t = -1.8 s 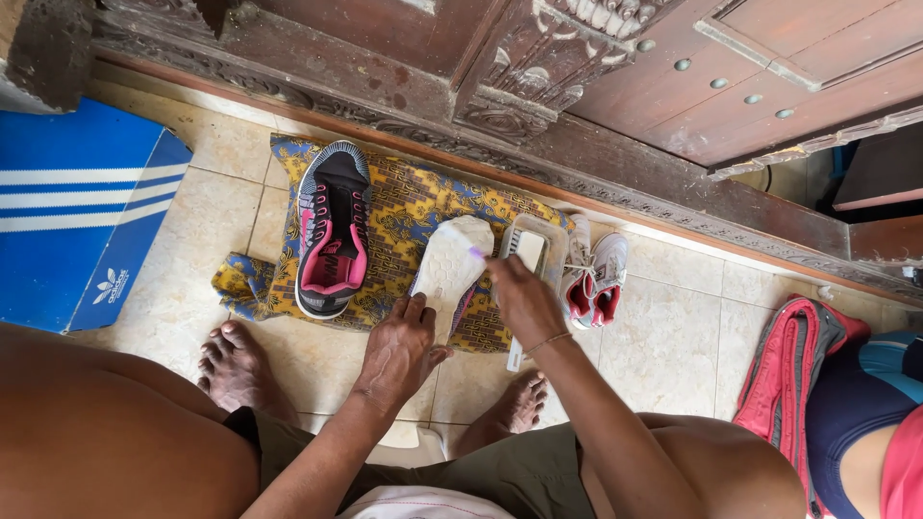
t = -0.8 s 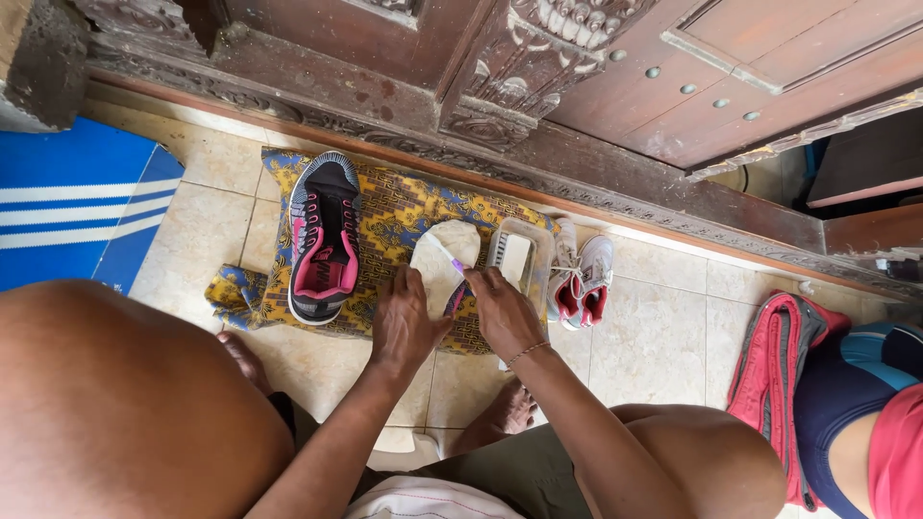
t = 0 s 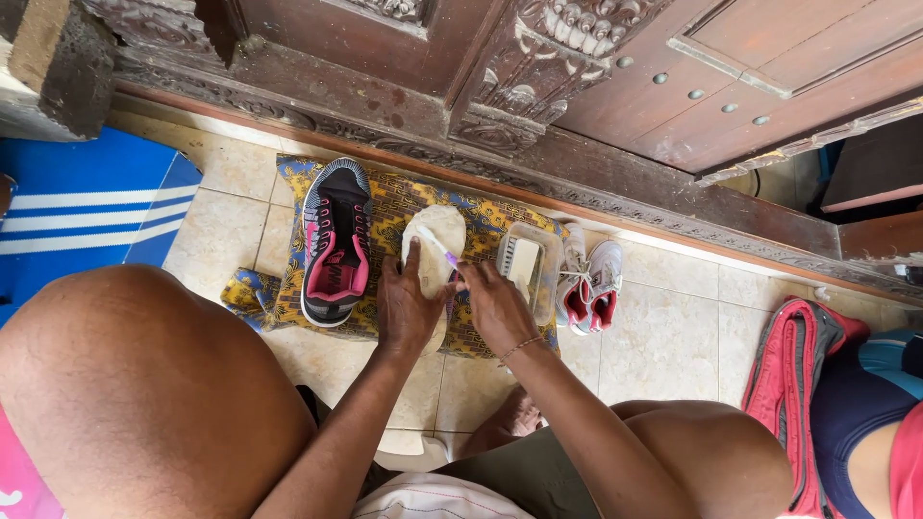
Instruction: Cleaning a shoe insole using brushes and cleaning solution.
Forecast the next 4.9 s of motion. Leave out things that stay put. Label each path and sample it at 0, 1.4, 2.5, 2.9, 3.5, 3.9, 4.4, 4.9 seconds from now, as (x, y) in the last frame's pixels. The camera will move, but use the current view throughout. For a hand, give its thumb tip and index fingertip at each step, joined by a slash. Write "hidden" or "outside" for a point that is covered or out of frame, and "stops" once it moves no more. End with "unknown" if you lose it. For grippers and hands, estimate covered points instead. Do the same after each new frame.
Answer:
purple and white toothbrush: (450, 258) (449, 269) (457, 282) (451, 297) (487, 278) (481, 298) (471, 291) (460, 297)
left hand: (459, 283)/(412, 240) (452, 315)/(439, 288) (437, 335)/(429, 316) (423, 373)/(431, 319) (419, 368)/(420, 344) (420, 364)/(419, 341) (417, 364)/(419, 344) (433, 364)/(442, 357)
right hand: (474, 291)/(459, 272) (481, 300)/(459, 279) (491, 306)/(469, 294) (487, 315)/(468, 310) (522, 294)/(503, 291) (508, 298)/(494, 303) (509, 299)/(488, 301) (499, 302)/(475, 303)

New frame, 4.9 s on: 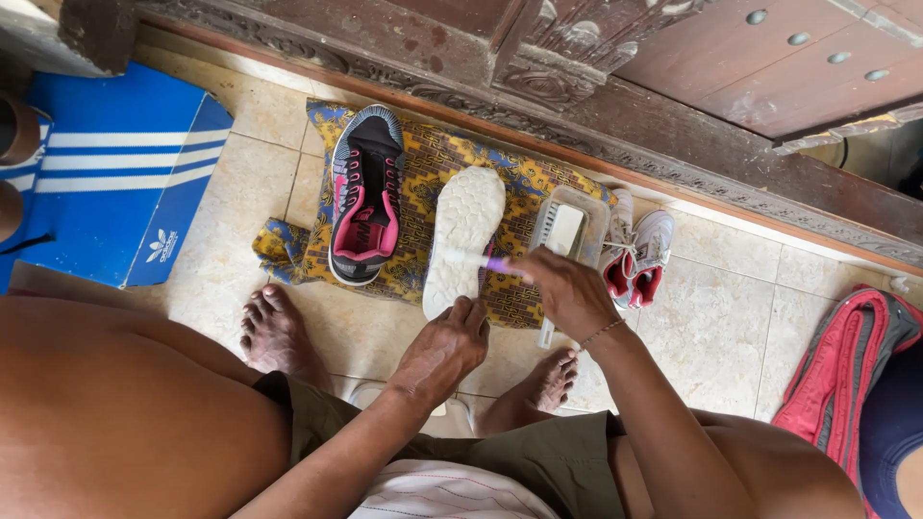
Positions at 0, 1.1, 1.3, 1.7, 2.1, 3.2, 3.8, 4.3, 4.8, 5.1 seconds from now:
purple and white toothbrush: (495, 264) (501, 267) (507, 263) (493, 297) (473, 311) (487, 312) (499, 300) (505, 284) (526, 230) (509, 234)
left hand: (462, 333)/(472, 326) (463, 304)/(448, 277) (448, 290)/(431, 259) (441, 281)/(432, 261) (443, 283)/(434, 262) (448, 283)/(437, 264) (449, 285)/(440, 265) (447, 284)/(439, 266) (451, 288)/(448, 269) (447, 299)/(454, 283)
right hand: (537, 273)/(511, 271) (540, 282)/(515, 275) (546, 277)/(525, 268) (531, 291)/(514, 294) (517, 299)/(485, 311) (539, 296)/(500, 310) (547, 289)/(514, 299) (532, 283)/(516, 287) (555, 251)/(541, 245) (542, 253)/(525, 243)

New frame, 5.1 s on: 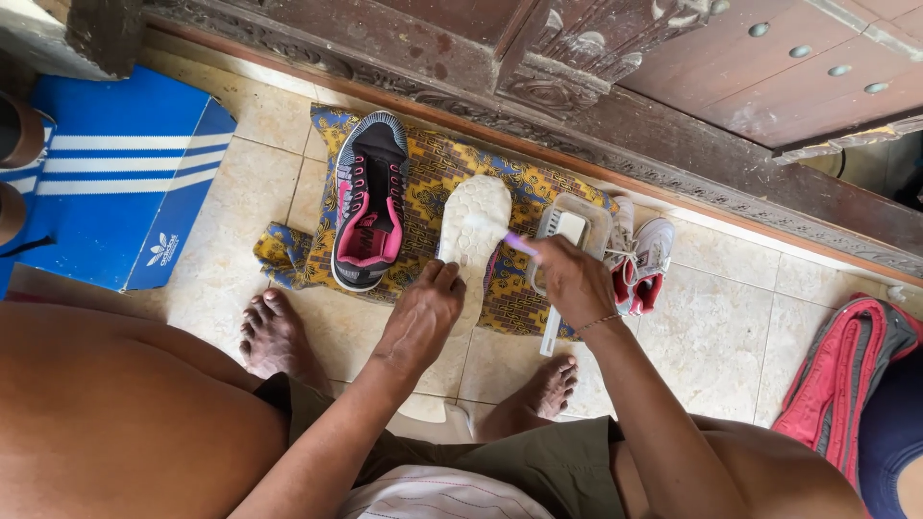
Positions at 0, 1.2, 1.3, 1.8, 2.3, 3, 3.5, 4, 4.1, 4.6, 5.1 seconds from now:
purple and white toothbrush: (512, 239) (500, 208) (487, 217) (524, 201) (496, 228) (517, 255) (506, 274) (523, 257) (534, 251) (516, 266) (522, 256)
left hand: (450, 305)/(457, 289) (476, 321)/(462, 291) (476, 320)/(461, 292) (474, 314)/(460, 295) (472, 311)/(458, 295) (475, 313)/(457, 300) (470, 311)/(453, 301) (472, 312)/(455, 301) (472, 312)/(455, 302) (473, 314)/(456, 299) (469, 332)/(461, 290)
right hand: (545, 259)/(528, 248) (526, 236)/(505, 224) (521, 236)/(501, 226) (547, 233)/(534, 213) (528, 245)/(504, 238) (550, 277)/(533, 271) (516, 278)/(523, 271) (533, 264)/(536, 260) (541, 262)/(548, 255) (522, 276)/(529, 273) (543, 277)/(529, 260)

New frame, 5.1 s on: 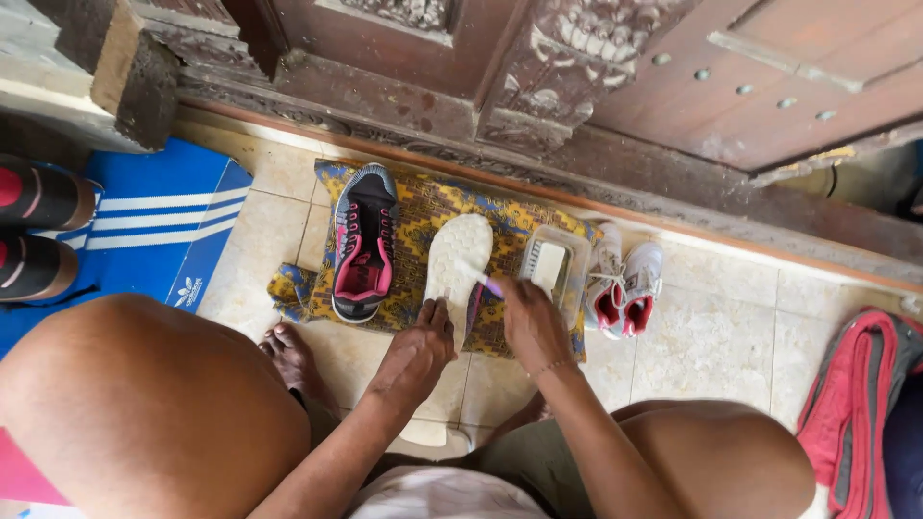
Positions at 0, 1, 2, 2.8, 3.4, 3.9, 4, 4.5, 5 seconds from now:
purple and white toothbrush: (492, 285) (472, 299) (504, 291) (485, 302) (492, 287) (478, 300) (467, 308) (486, 290) (486, 290)
right hand: (512, 303)/(499, 289) (487, 303)/(481, 304) (514, 301)/(507, 290) (496, 314)/(489, 302) (507, 301)/(497, 288) (493, 310)/(482, 300) (481, 317)/(471, 307) (503, 304)/(493, 291) (501, 303)/(493, 290)

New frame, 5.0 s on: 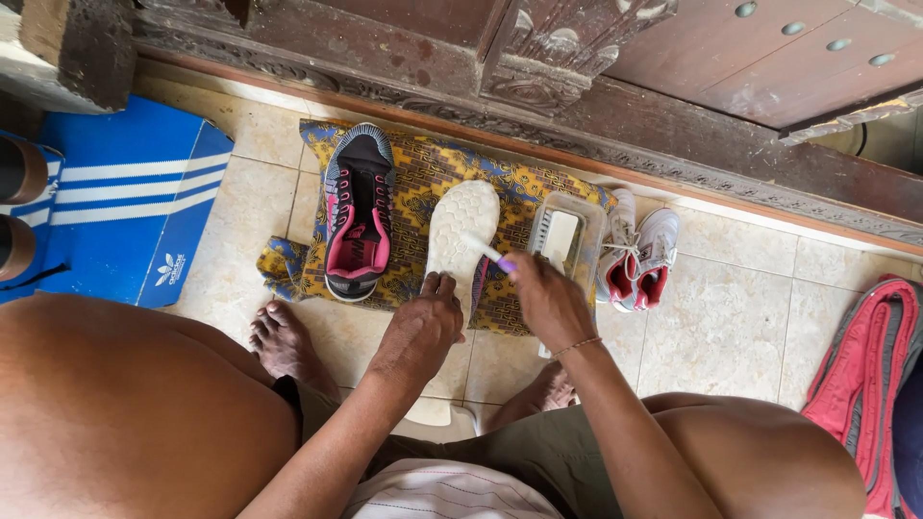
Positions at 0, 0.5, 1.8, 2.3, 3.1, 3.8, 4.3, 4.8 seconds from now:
purple and white toothbrush: (503, 262) (481, 285) (518, 253) (489, 275) (470, 279) (498, 271) (487, 286) (514, 261)
right hand: (518, 278)/(511, 263) (494, 294)/(485, 282) (532, 268)/(522, 255) (505, 288)/(492, 273) (503, 300)/(477, 278) (519, 291)/(502, 271) (504, 302)/(491, 285) (525, 273)/(518, 259)

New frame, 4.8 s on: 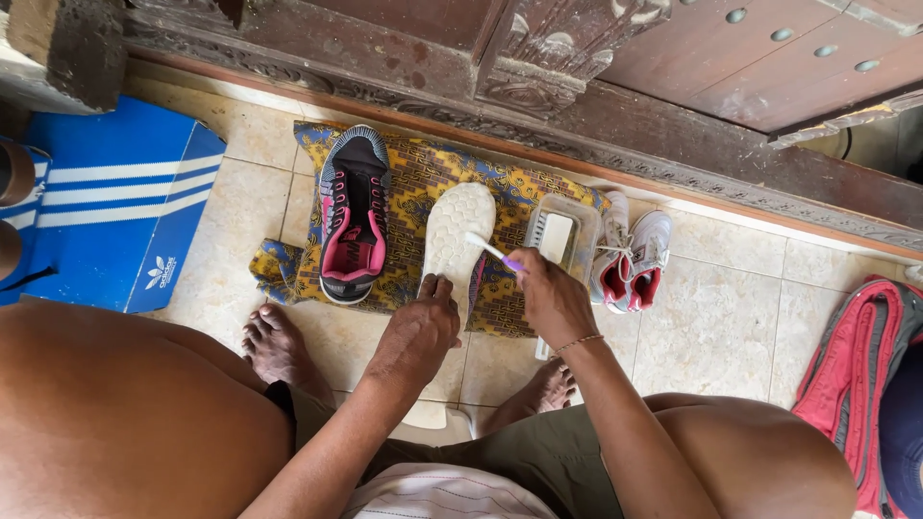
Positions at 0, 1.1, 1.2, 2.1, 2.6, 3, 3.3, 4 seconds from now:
purple and white toothbrush: (511, 262) (503, 244) (501, 247) (474, 274) (497, 252) (507, 249) (484, 267) (469, 263)
left hand: (456, 345)/(443, 306) (451, 351)/(438, 307) (452, 351)/(439, 308) (475, 324)/(448, 302) stops
right hand: (521, 274)/(514, 260) (525, 268)/(510, 256) (522, 270)/(509, 258) (488, 290)/(482, 285) (518, 273)/(506, 264) (529, 272)/(514, 259) (505, 284)/(490, 272) (504, 290)/(475, 267)

